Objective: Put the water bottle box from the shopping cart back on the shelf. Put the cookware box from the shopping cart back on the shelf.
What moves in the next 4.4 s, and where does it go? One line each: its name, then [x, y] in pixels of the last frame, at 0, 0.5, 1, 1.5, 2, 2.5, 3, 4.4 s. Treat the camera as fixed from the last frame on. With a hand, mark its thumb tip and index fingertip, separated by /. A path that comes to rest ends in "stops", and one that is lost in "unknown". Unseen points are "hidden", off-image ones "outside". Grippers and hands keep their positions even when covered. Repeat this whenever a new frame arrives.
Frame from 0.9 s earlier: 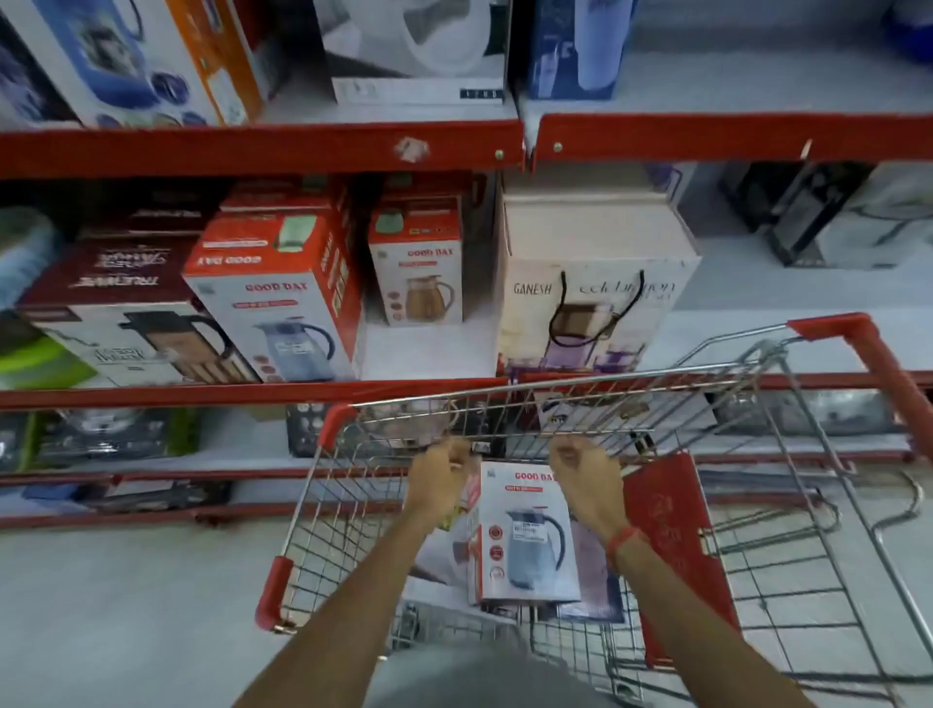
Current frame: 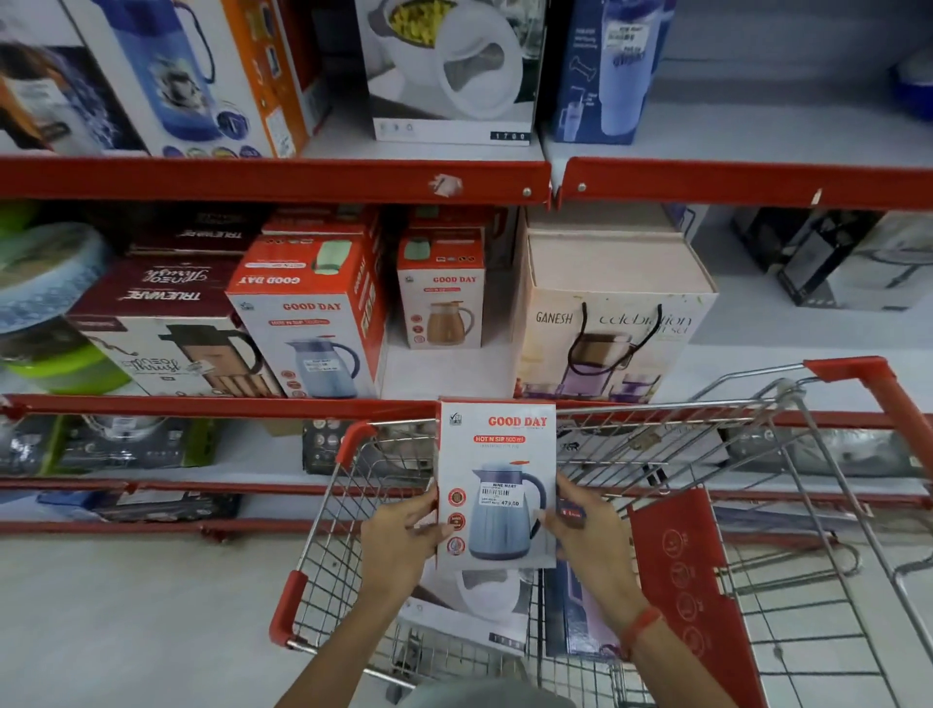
red and white Good Day flask box: [497, 485] [463, 321] [437, 323] [434, 332] stops
white Rishabh casserole box: [474, 601] [474, 601] [474, 601] [474, 601] [472, 541] [483, 553] [463, 531] outside
left hand: [450, 532]/[435, 485] [411, 378]/[401, 369] [402, 375]/[391, 365] [396, 446]/[396, 448] [441, 564]/[420, 547] [449, 573]/[430, 567] [410, 550]/[391, 550] [364, 46]/[331, 39]
right hand: [540, 512]/[546, 469] [486, 388]/[509, 366] [463, 372]/[485, 360] [503, 447]/[502, 445] [510, 563]/[512, 576] [530, 581]/[529, 586] [529, 556]/[542, 531] [550, 54]/outside

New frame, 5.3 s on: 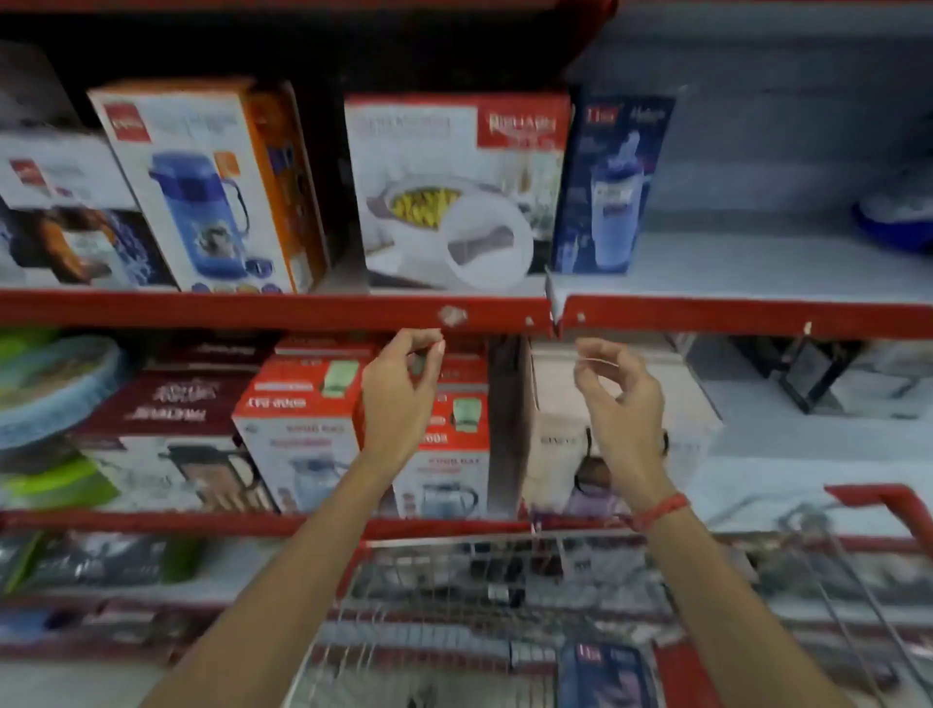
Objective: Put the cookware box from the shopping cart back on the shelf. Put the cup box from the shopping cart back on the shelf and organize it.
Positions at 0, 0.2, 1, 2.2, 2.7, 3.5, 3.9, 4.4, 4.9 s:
white Rishabh casserole box: [456, 193] [456, 193] [456, 193] [456, 193] [456, 193] [456, 193] [456, 193] [453, 193] [415, 196]
blue Liza pink tumbler box: [605, 679] [605, 679] outside [569, 697] [714, 335] [670, 169] [657, 137] stops
left hand: [437, 342]/[437, 337] [507, 484]/[507, 480] outside [517, 700]/[506, 625] [615, 391]/[583, 331] [591, 238]/[575, 195] [426, 220]/[374, 175] [367, 229]/[367, 221] [572, 235]/[547, 220]
right hand: [580, 368]/[576, 347] [609, 513]/[606, 506] outside outside/[619, 641] [719, 397]/[749, 331] [671, 236]/[694, 198] [530, 253]/[571, 203] [502, 284]/[550, 226] [608, 264]/[662, 228]

